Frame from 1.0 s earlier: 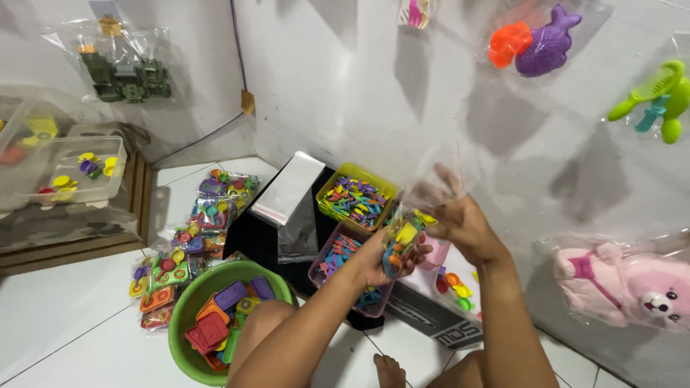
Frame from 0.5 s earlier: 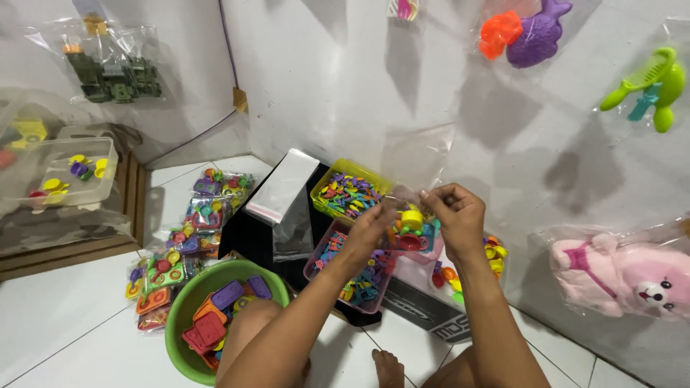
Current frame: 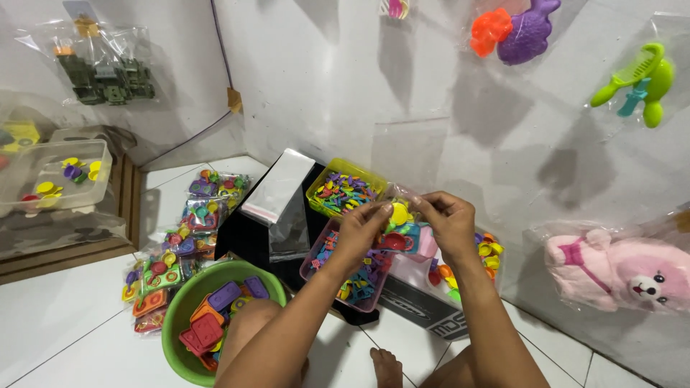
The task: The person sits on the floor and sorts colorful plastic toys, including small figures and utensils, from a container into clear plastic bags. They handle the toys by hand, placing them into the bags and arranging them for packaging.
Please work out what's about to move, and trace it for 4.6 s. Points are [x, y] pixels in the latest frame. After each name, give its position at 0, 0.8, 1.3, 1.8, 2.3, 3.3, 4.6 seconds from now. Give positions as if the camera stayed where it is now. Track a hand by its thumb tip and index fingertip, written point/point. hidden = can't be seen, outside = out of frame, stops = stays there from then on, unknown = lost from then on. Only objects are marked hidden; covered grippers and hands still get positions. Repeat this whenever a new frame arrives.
clear plastic bag of colorful toys: [401, 223] [391, 213] [389, 213] [387, 212] [387, 213] [391, 215] [356, 178]
left hand: [391, 208]/[391, 206] [366, 189]/[371, 192] [371, 186]/[371, 184] [366, 188]/[363, 180] [370, 198]/[369, 184] [394, 233]/[380, 185] [352, 205]/[339, 176]
right hand: [413, 200]/[416, 202] [411, 192]/[412, 193] [412, 193]/[424, 180] [412, 196]/[414, 186] [403, 201]/[409, 190] [414, 190]/[416, 187] [368, 204]/[382, 179]

